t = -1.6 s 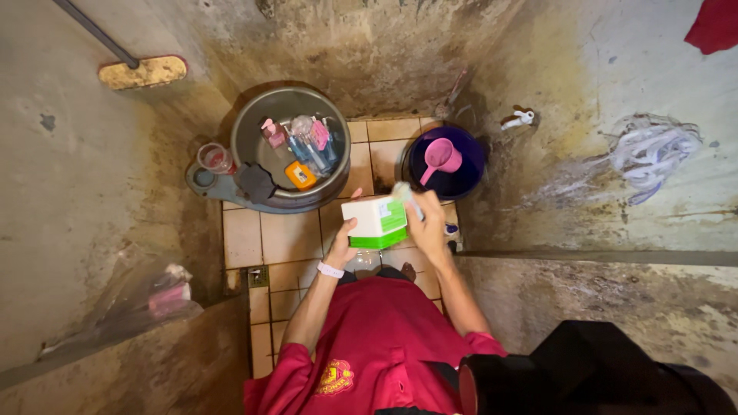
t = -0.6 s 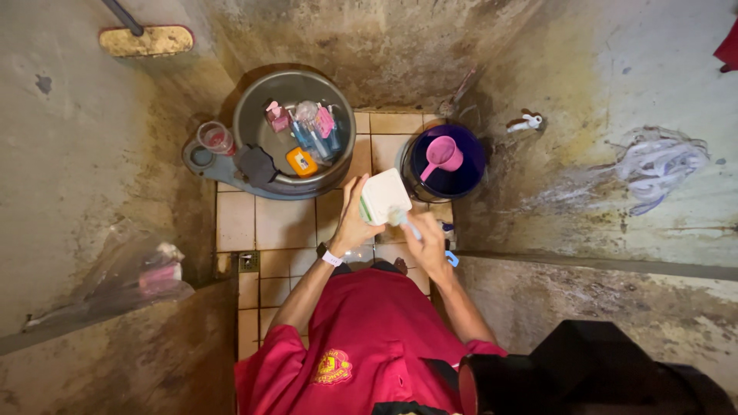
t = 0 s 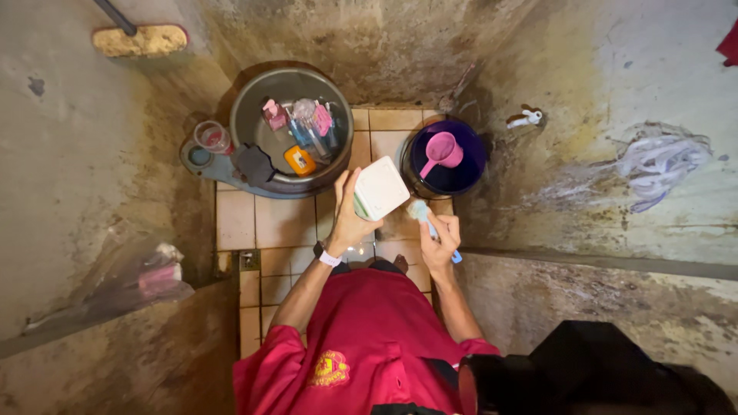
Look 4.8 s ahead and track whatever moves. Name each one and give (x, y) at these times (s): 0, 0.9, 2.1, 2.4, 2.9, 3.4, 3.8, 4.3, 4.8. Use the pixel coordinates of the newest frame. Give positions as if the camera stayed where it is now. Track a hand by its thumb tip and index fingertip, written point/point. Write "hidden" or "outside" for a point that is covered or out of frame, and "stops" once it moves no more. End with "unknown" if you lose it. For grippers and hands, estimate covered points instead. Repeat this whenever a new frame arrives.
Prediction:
white container with green lid: (379, 189) (375, 175) (406, 177) (423, 169) (424, 164) (427, 174) (426, 187) stops
light blue scrub brush: (434, 229) (426, 221) (436, 206) (446, 211) (451, 213) (451, 213) (462, 193) (455, 194) (463, 188)
left hand: (382, 216)/(355, 169) (399, 197)/(415, 170) (405, 204)/(393, 149) (423, 192)/(404, 136) (425, 192)/(400, 140) (427, 197)/(411, 146) (415, 210)/(421, 151) (412, 209)/(414, 147) (415, 209)/(414, 149)
right hand: (422, 220)/(428, 211) (416, 218)/(420, 210) (428, 199)/(432, 192) (436, 201)/(443, 191) (440, 204)/(447, 195) (439, 203)/(444, 192) (443, 183)/(446, 170) (438, 180)/(441, 168) (447, 172)/(452, 160)

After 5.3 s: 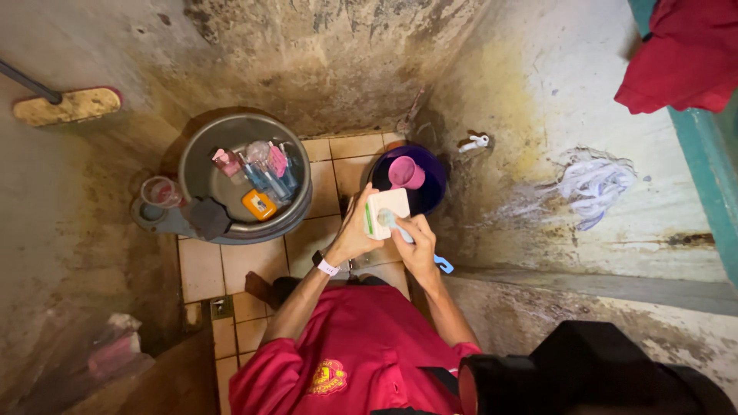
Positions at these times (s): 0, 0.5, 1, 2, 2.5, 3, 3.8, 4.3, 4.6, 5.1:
white container with green lid: (386, 213) (386, 218) (381, 213) (365, 198) (367, 201) (366, 206) (384, 225) (376, 232) (381, 236) (382, 213)
light blue scrub brush: (411, 240) (420, 220) (424, 231) (416, 226) (403, 240) (400, 231) (412, 240) (406, 239) (414, 229) (412, 237)
left hand: (382, 241)/(369, 183) (382, 245)/(374, 190) (379, 240)/(357, 187) (368, 224)/(332, 175) (362, 214)/(325, 180) (363, 218)/(329, 185) (375, 237)/(368, 187) (365, 252)/(363, 207) (369, 258)/(370, 211) (379, 233)/(402, 204)
right hand: (393, 228)/(396, 217) (405, 206)/(408, 195) (408, 219)/(412, 208) (405, 220)/(407, 212) (385, 228)/(388, 218) (384, 221)/(387, 211) (410, 220)/(406, 216) (391, 234)/(392, 225) (395, 223)/(394, 210) (416, 212)/(412, 212)

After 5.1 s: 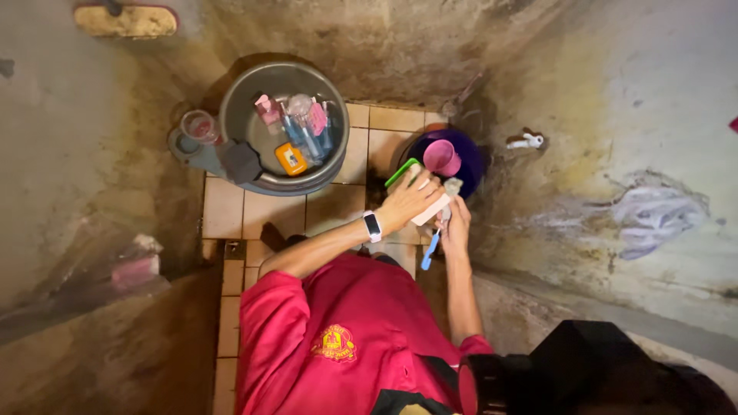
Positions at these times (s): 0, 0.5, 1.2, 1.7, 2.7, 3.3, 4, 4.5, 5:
white container with green lid: (417, 191) (414, 183) (422, 186) (420, 189) (419, 200) (416, 199) (412, 189) (409, 179) (400, 167)
light blue scrub brush: (441, 222) (442, 223) (454, 207) (465, 215) (467, 206) (468, 214) (472, 218) (455, 203) (461, 215)
left hand: (410, 211)/(440, 188) (414, 199)/(439, 182) (398, 199)/(425, 187) (402, 206)/(423, 205) (400, 213)/(420, 219) (402, 214)/(418, 217) (394, 206)/(411, 205) (408, 203)/(397, 177) (402, 191)/(369, 153)
right hand: (450, 198)/(447, 197) (449, 203)/(446, 203) (445, 196)/(449, 188) (451, 199)/(457, 187) (446, 190)/(450, 177) (443, 194)/(449, 179) (452, 196)/(459, 185) (444, 184)/(452, 174) (451, 194)/(460, 185)

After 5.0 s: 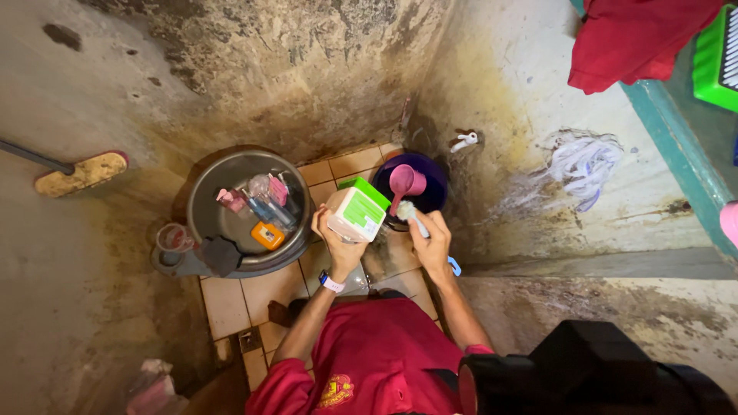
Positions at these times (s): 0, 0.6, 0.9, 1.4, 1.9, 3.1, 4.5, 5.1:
light blue scrub brush: (426, 234) (424, 223) (415, 226) (409, 231) (415, 234) (404, 252) (394, 239) (398, 235)
left hand: (369, 231)/(325, 209) (342, 237)/(356, 211) (339, 229)/(365, 209) (337, 223)/(364, 208) (335, 231)/(361, 206) (327, 219)/(353, 202) (336, 217)/(366, 206) (341, 215)/(372, 207)
right hand: (410, 219)/(414, 208) (408, 216)/(410, 208) (395, 213)/(396, 200) (383, 222)/(382, 208) (391, 223)/(392, 209) (379, 249)/(379, 235) (378, 233)/(379, 221) (381, 232)/(382, 221)

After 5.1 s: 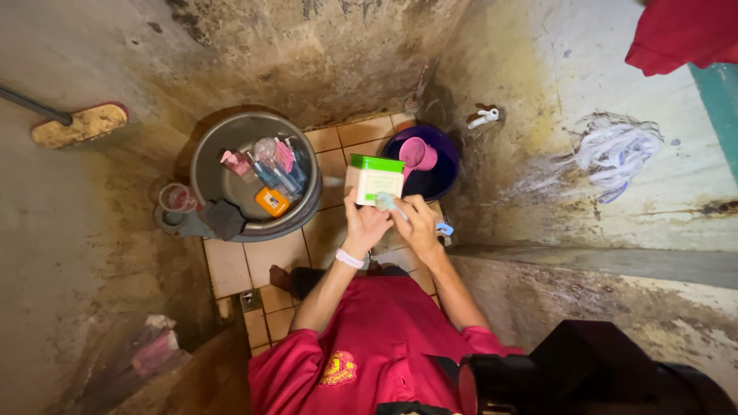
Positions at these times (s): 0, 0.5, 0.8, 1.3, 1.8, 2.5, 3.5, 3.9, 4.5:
white container with green lid: (375, 181) (379, 178) (383, 176) (377, 183) (376, 186) (370, 180) (391, 192) (397, 171) (396, 172)
light blue scrub brush: (409, 214) (415, 215) (412, 214) (416, 200) (419, 199) (421, 201) (426, 201) stops
left hand: (352, 188)/(385, 183) (356, 186)/(385, 180) (360, 187)/(386, 181) (348, 190)/(385, 185) (349, 193)/(388, 190) (362, 194)/(371, 179) (400, 219)/(372, 176) (390, 200)/(411, 175) (394, 187)/(412, 162)
right hand: (392, 209)/(394, 198) (388, 218)/(386, 208) (392, 216)/(394, 205) (403, 202)/(405, 194) (405, 200)/(407, 191) (409, 195)/(411, 186) (414, 188)/(418, 179) (427, 184)/(428, 185) (428, 177)/(428, 181)

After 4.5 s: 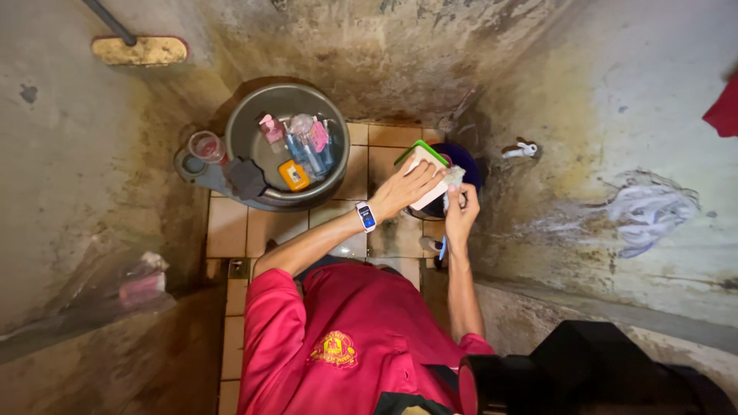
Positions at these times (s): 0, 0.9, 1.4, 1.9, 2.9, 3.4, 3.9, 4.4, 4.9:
white container with green lid: (423, 174) (412, 192) (409, 200) (396, 230) (385, 259) (387, 246) (394, 241) (403, 229) (407, 228)
light blue scrub brush: (447, 211) (444, 179) (444, 211) (443, 236) (411, 222) (406, 208) (406, 208) hidden hidden
pink water dipper: (444, 160) (444, 160) (444, 160) (444, 160) (444, 160) (447, 126) (438, 129) (446, 150) (430, 159)
left hand: (418, 188)/(443, 168) (404, 209)/(429, 207) (406, 223)/(395, 180) (393, 238)/(395, 234) (371, 257)/(380, 260) (375, 248)/(382, 248) (391, 244)/(393, 242) (401, 234)/(398, 231) (407, 231)/(386, 230)
right hand: (453, 187)/(452, 191) (435, 173)/(438, 174) (435, 198)/(438, 193) (433, 233)/(437, 225) (414, 237)/(414, 233) (443, 205)/(450, 210) (440, 213)/(448, 207) (461, 233)/(462, 236) (452, 241)/(452, 242)

